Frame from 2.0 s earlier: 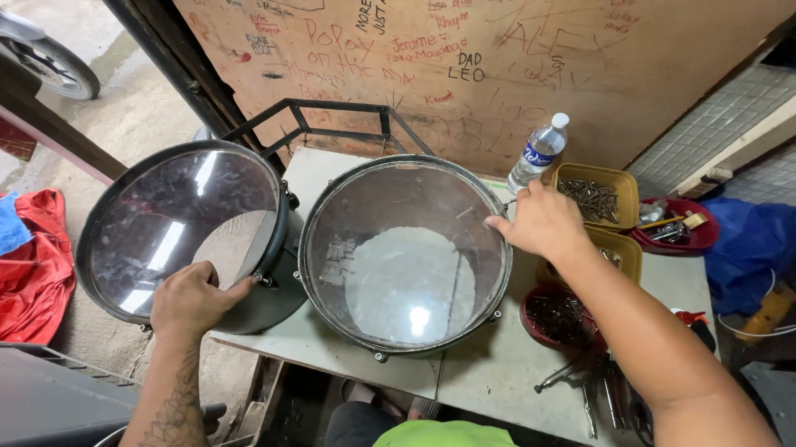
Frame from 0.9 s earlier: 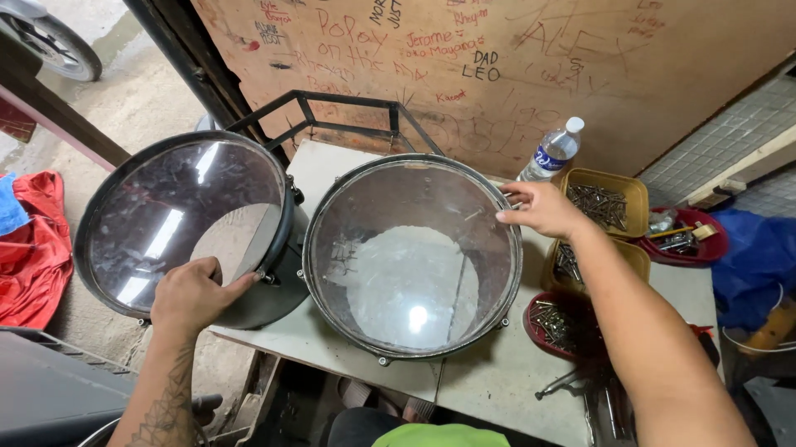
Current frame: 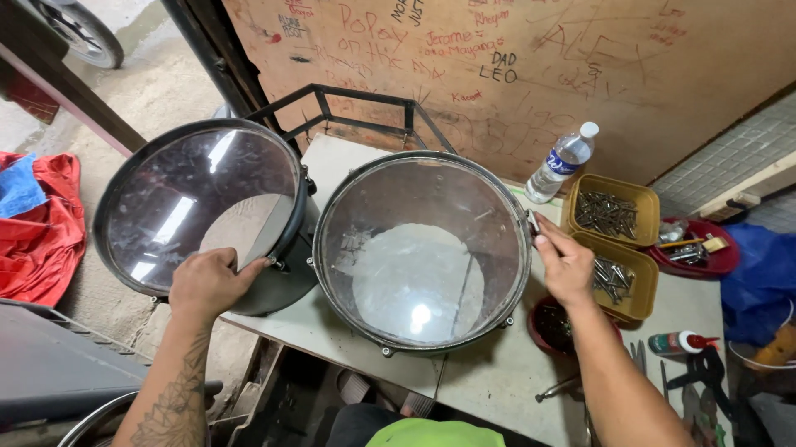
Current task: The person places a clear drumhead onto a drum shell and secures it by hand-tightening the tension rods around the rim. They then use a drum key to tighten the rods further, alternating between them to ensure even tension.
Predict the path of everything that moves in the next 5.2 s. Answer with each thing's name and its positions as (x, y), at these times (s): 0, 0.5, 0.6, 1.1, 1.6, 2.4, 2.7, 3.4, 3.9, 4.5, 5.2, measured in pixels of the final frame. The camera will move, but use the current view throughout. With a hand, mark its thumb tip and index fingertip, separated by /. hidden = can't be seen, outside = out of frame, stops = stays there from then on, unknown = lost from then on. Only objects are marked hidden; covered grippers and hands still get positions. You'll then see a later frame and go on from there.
metal drum key: (534, 223) (529, 204) (524, 196) (528, 198) (538, 210) (524, 219) (532, 210) (523, 195) (537, 208) (535, 220) (526, 217)
right hand: (537, 237)/(534, 225) (520, 222)/(521, 177) (511, 207)/(515, 178) (527, 180)/(531, 183) (551, 204)/(551, 202) (522, 226)/(540, 233) (533, 231)/(531, 206) (513, 197)/(522, 206) (550, 200)/(549, 201) (547, 223)/(541, 214) (522, 234)/(520, 206)

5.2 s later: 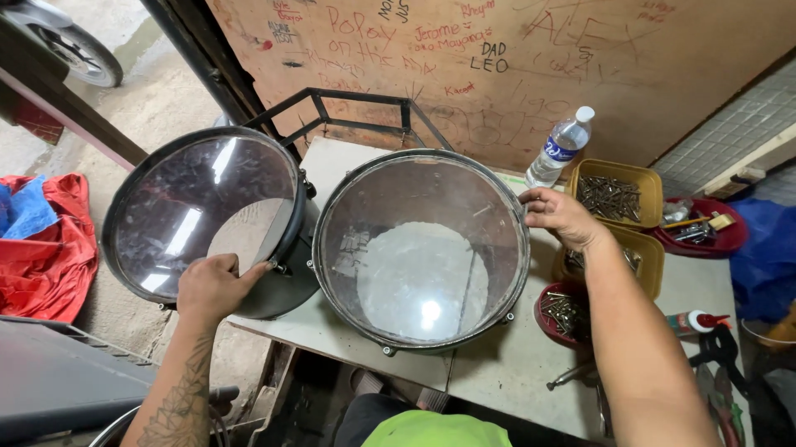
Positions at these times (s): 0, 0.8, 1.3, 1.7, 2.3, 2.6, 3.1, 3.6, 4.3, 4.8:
metal drum key: (525, 205) (522, 190) (531, 189) (524, 197) (538, 199) (533, 205) (529, 205) (528, 211) (535, 205) (541, 202)
right hand: (522, 222)/(518, 195) (506, 189)/(515, 194) (527, 180)/(527, 186) (531, 184)/(527, 183) (525, 209)/(544, 194) (510, 224)/(549, 204) (514, 220)/(543, 205) (514, 215)/(544, 221) (515, 212)/(526, 223) (542, 200)/(541, 199)

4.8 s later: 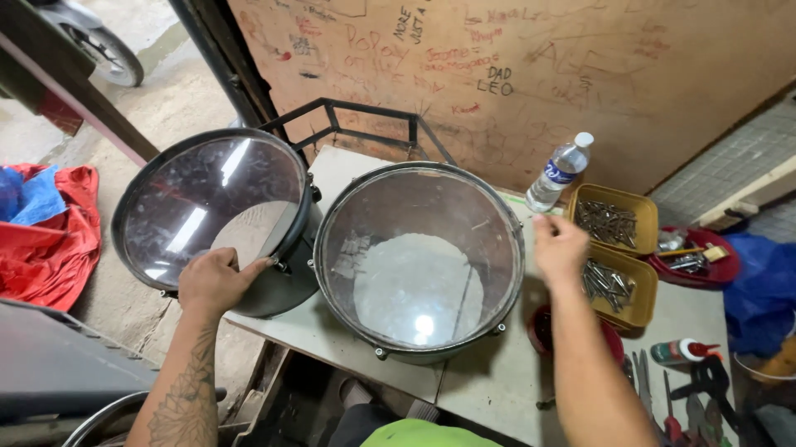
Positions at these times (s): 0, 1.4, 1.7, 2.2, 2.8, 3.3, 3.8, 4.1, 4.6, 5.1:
metal drum key: (537, 219) (450, 159) stops
left hand: (268, 263)/(230, 280) (259, 241)/(236, 269) (260, 241)/(235, 269) (259, 242)/(235, 268) (258, 242)/(235, 269) (257, 242)/(234, 268) (257, 241)/(233, 267) stops
right hand: (539, 217)/(538, 216) (450, 157)/(448, 153) (453, 159)/(448, 155) (454, 158)/(449, 157) (450, 159)/(443, 158) (452, 158)/(448, 158) (457, 157)/(452, 155) (455, 157)/(448, 156) (449, 159)/(442, 158) (453, 158)/(449, 157)

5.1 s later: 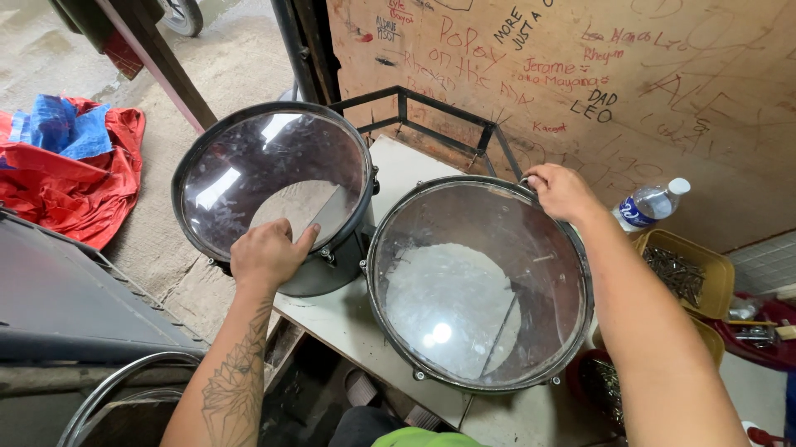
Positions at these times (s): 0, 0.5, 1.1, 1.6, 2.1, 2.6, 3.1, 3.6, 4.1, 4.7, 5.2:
metal drum key: (526, 180) (525, 180) (529, 182) (526, 182) (519, 184) (521, 185) (523, 185) (519, 166) (528, 178) (526, 188) (541, 152)
left hand: (315, 230)/(284, 250) (314, 227)/(285, 248) (314, 226)/(284, 247) (315, 225)/(285, 246) (317, 226)/(287, 246) (316, 236)/(292, 250) (315, 244)/(292, 254) stops
right hand: (531, 179)/(524, 176) (528, 180)/(522, 175) (517, 197)/(534, 173) (519, 193)/(545, 192) (518, 187)/(533, 196) (510, 190)/(516, 199) (512, 192)/(518, 176) (516, 159)/(530, 170) (517, 179)/(535, 171) (514, 190)/(541, 200) (541, 157)/(541, 151)

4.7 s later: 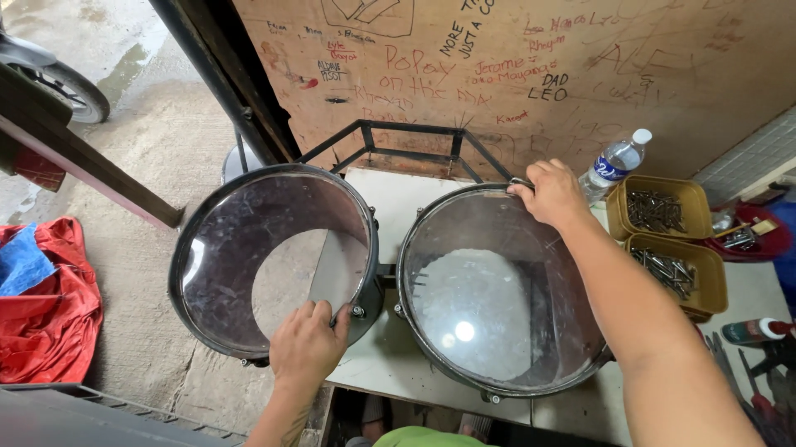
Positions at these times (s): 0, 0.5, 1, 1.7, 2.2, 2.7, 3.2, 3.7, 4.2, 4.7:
metal drum key: (519, 181) (527, 147) (460, 186) (426, 205) (426, 206) (424, 212) (426, 209) (428, 206) stops
right hand: (509, 187)/(536, 188) (529, 152)/(526, 145) (463, 184)/(461, 184) (430, 200)/(426, 200) (435, 200)/(425, 200) (415, 208)/(435, 199) (417, 205)/(423, 212) (427, 223)/(424, 207) (431, 221)/(416, 203) (435, 222)/(417, 205)

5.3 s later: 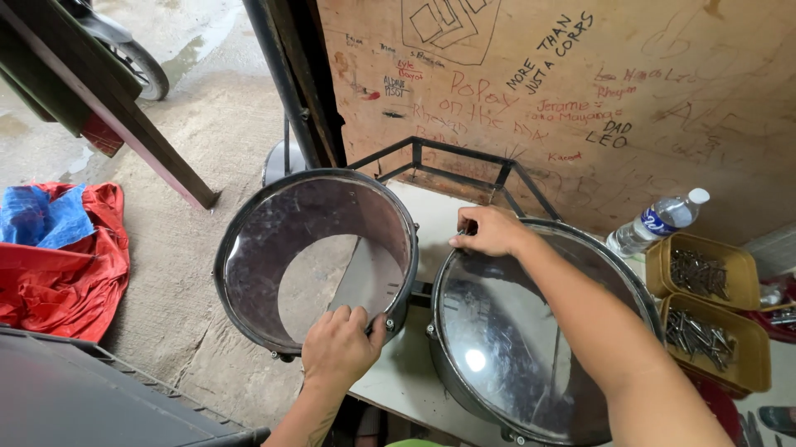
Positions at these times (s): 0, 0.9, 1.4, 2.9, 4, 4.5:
metal drum key: (466, 228) (459, 206) (461, 228) (468, 233) (467, 234) (461, 233)
right hand: (451, 243)/(464, 233) (455, 210)/(463, 211) (460, 230)/(454, 220) (465, 245)/(476, 226) (467, 237)/(480, 229) (459, 225)/(479, 241)

